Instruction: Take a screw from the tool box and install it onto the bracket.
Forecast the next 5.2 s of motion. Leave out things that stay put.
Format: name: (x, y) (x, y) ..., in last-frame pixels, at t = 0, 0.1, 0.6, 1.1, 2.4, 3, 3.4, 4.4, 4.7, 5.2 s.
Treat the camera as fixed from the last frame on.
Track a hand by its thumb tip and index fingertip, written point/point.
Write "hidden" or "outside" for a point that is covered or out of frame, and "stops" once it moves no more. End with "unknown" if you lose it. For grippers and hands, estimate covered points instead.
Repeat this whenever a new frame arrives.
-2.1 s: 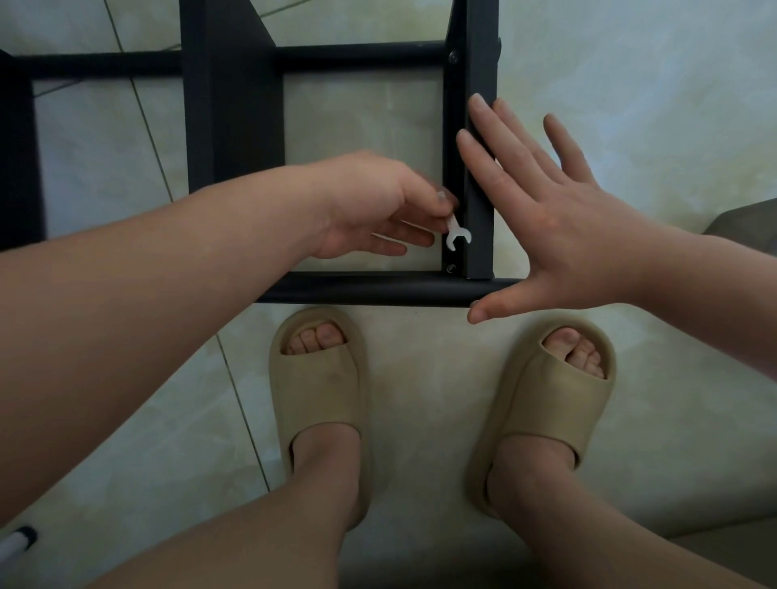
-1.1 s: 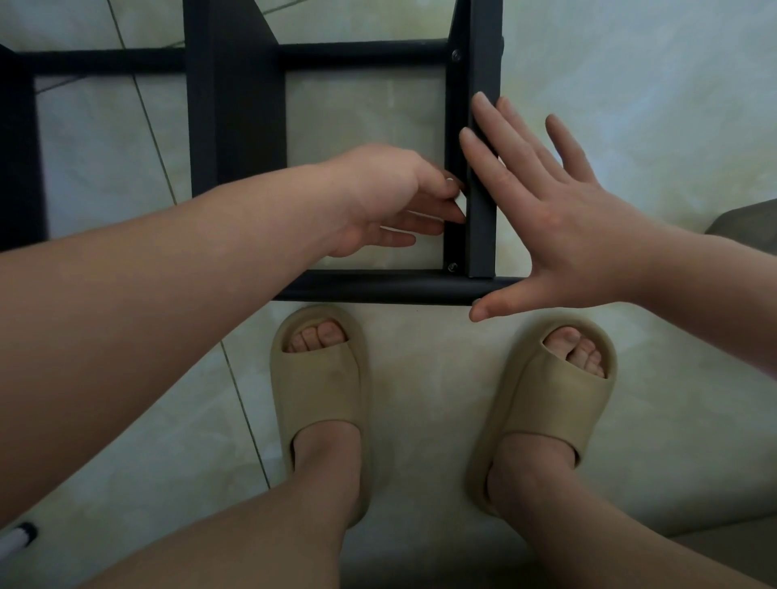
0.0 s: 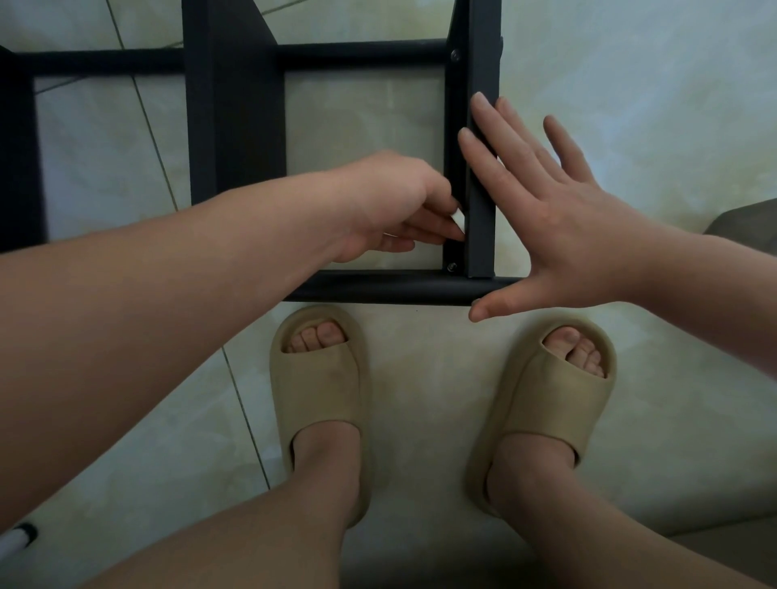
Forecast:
small silver wrench: (459, 220) (458, 220) (455, 227) (447, 237) (456, 235) (457, 203) (458, 215) (455, 225) (453, 227) (448, 236)
left hand: (451, 208)/(461, 215) (449, 208)/(460, 216) (440, 216)/(447, 222) (420, 233)/(432, 236) (449, 225)/(455, 231) (448, 187)/(455, 192) (449, 201)/(458, 208) (442, 212)/(451, 220) (437, 214)/(445, 223) (426, 227)/(437, 235)

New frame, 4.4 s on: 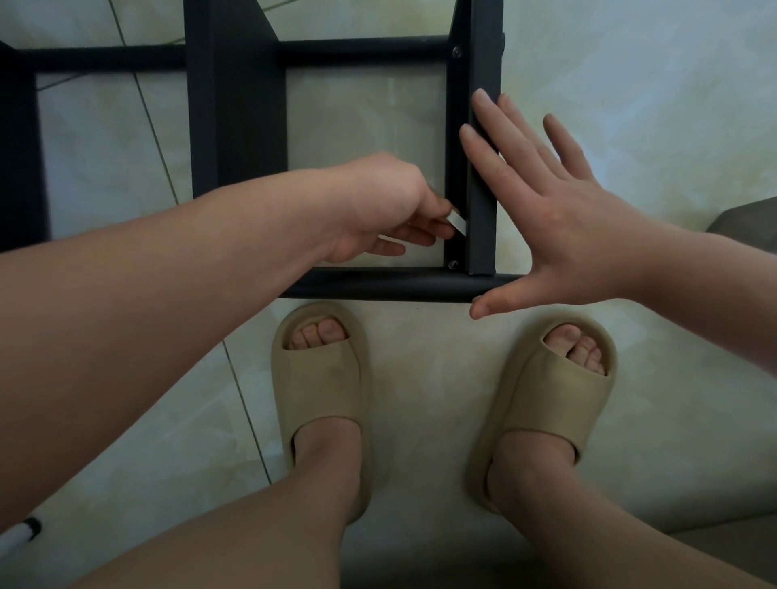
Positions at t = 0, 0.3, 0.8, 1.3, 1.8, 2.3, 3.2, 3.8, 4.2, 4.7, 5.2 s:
small silver wrench: (456, 222) (454, 224) (449, 232) (447, 242) (448, 250) (285, 113) (485, 137) (410, 127) (402, 196) (420, 214) (424, 205)
black three-tier shelf rack: (239, 104) (239, 104) (239, 104) (239, 104) (239, 104) (214, 92) (429, 98) (439, 108) stops
left hand: (444, 209)/(452, 217) (438, 210)/(447, 220) (427, 224)/(438, 231) (424, 240)/(437, 250) (424, 257)/(434, 263) (248, 121)/(258, 119) (437, 141)/(463, 156) (371, 144)/(390, 149) (383, 201)/(396, 197) (410, 206)/(418, 208) (427, 189)/(425, 190)
right hand: (460, 303)/(467, 127) (457, 303)/(466, 126) (458, 303)/(467, 128) (458, 302)/(467, 127) (460, 307)/(466, 129) (419, 310)/(402, 264) (614, 281)/(627, 262) (479, 283)/(499, 104) (430, 297)/(440, 114) (422, 297)/(436, 123) (421, 297)/(434, 124)

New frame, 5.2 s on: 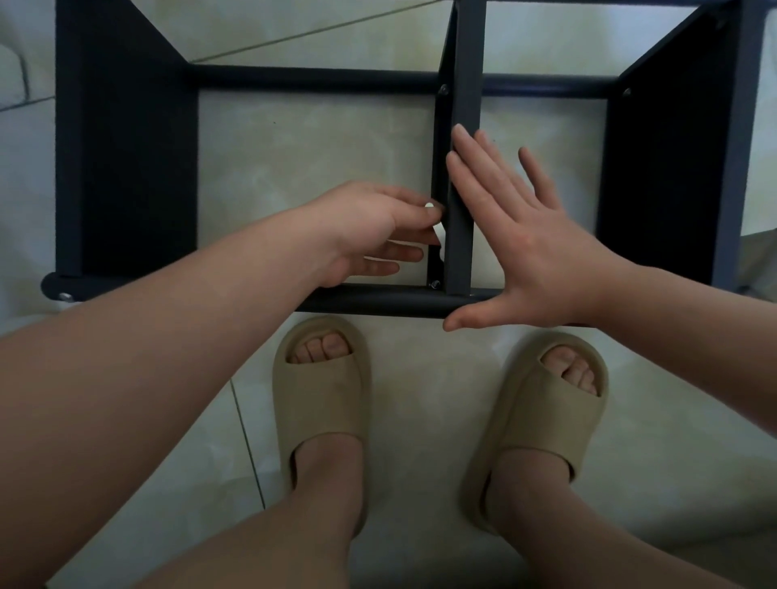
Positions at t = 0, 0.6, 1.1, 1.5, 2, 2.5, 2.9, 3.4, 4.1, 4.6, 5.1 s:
small silver wrench: (438, 228) (435, 238) (435, 236) (434, 235) (433, 238) (428, 245) (425, 249) (420, 258) (420, 272) (419, 264) (425, 236)
left hand: (442, 213)/(439, 214) (439, 218)/(437, 223) (434, 219)/(435, 225) (433, 220)/(435, 231) (427, 223)/(434, 234) (416, 229)/(423, 239) (409, 236)/(416, 241) (400, 249)/(408, 257) (401, 278)/(407, 286) (407, 249)/(420, 253) (428, 223)/(424, 216)

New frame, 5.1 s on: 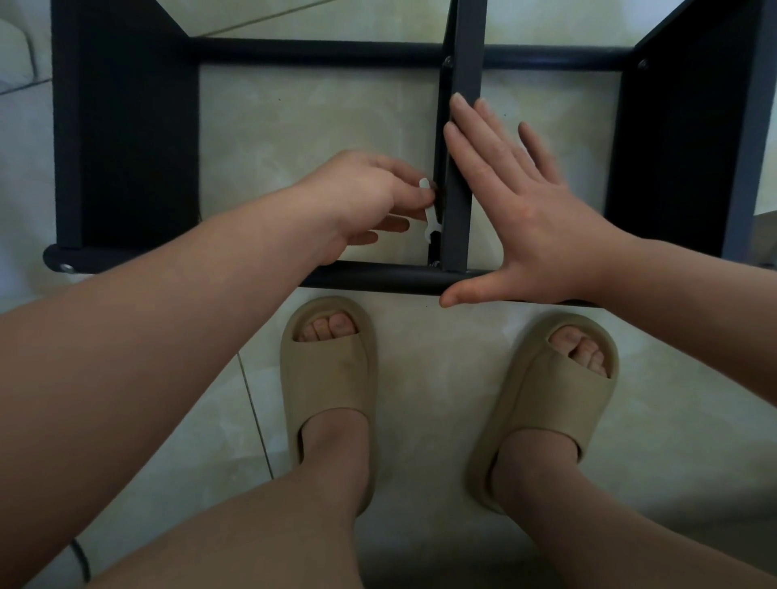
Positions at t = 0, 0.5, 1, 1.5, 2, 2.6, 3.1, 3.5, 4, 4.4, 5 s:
small silver wrench: (431, 211) (435, 204) (438, 200) (439, 212) (431, 221) (426, 231) (427, 241) (419, 219) (430, 227) (430, 203) (437, 197)
left hand: (434, 197)/(430, 191) (431, 190)/(434, 193) (437, 187)/(438, 191) (437, 199)/(439, 203) (419, 206)/(427, 216) (407, 228)/(414, 233) (407, 242)/(415, 251) (402, 216)/(409, 224) (412, 223)/(428, 218) (420, 206)/(433, 192) (440, 184)/(440, 191)

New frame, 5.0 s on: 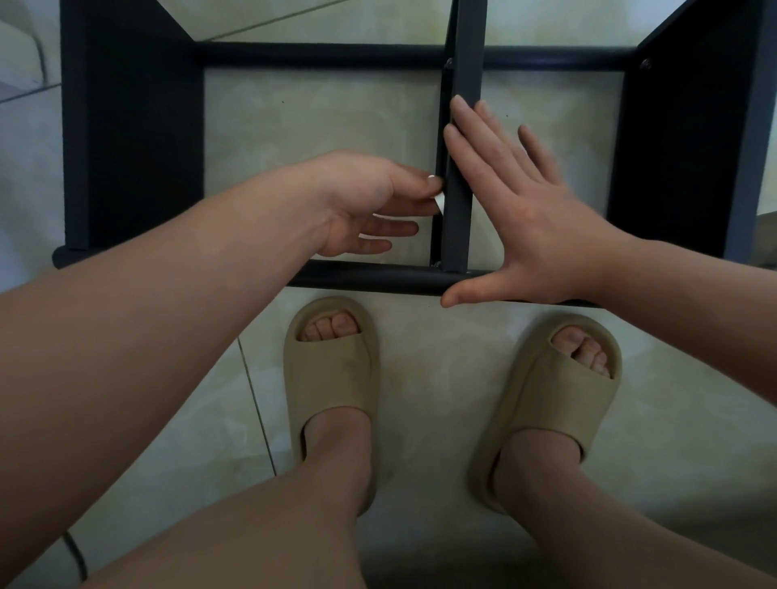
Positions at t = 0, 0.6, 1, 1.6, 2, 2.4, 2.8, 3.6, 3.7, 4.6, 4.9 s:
small silver wrench: (438, 198) (441, 192) (441, 206) (436, 217) (431, 225) (427, 232) (427, 244) (432, 209) (434, 209) (439, 197) (438, 208)
left hand: (441, 185)/(441, 192) (436, 172)/(439, 182) (438, 192)/(443, 199) (430, 202)/(438, 213) (415, 212)/(424, 220) (407, 230)/(419, 236) (409, 249)/(419, 258) (433, 195)/(430, 202) (436, 188)/(431, 197) (435, 183)/(440, 181) (435, 193)/(437, 202)

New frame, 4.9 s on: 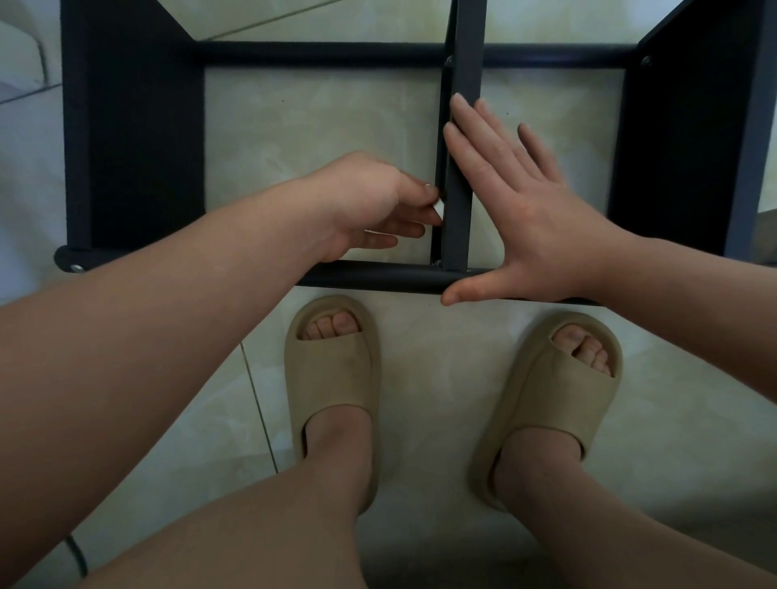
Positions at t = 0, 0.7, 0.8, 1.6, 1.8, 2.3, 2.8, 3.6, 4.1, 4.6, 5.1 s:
small silver wrench: (438, 206) (434, 219) (433, 220) (427, 233) (427, 236) (410, 19) outside (313, 123) (299, 478) (282, 521) (264, 524)
black three-tier shelf rack: (456, 113) (456, 113) (456, 113) (456, 113) (456, 113) (456, 113) (460, 123) (354, 344) outside outside outside
left hand: (435, 191)/(437, 200) (425, 205)/(432, 214) (423, 207)/(430, 215) (406, 234)/(418, 241) (408, 240)/(420, 247) (355, 5)/(365, 27) outside (184, 136)/(230, 141) (234, 471)/(244, 469) (217, 531)/(242, 511) (205, 492)/(218, 548)
right hand: (432, 291)/(450, 126) (433, 291)/(451, 126) (433, 291)/(451, 126) (432, 292)/(450, 126) (434, 294)/(449, 128) (531, 88)/outside outside (593, 212)/(557, 168) (492, 498)/(494, 428) outside/(455, 502) outside/(382, 360)

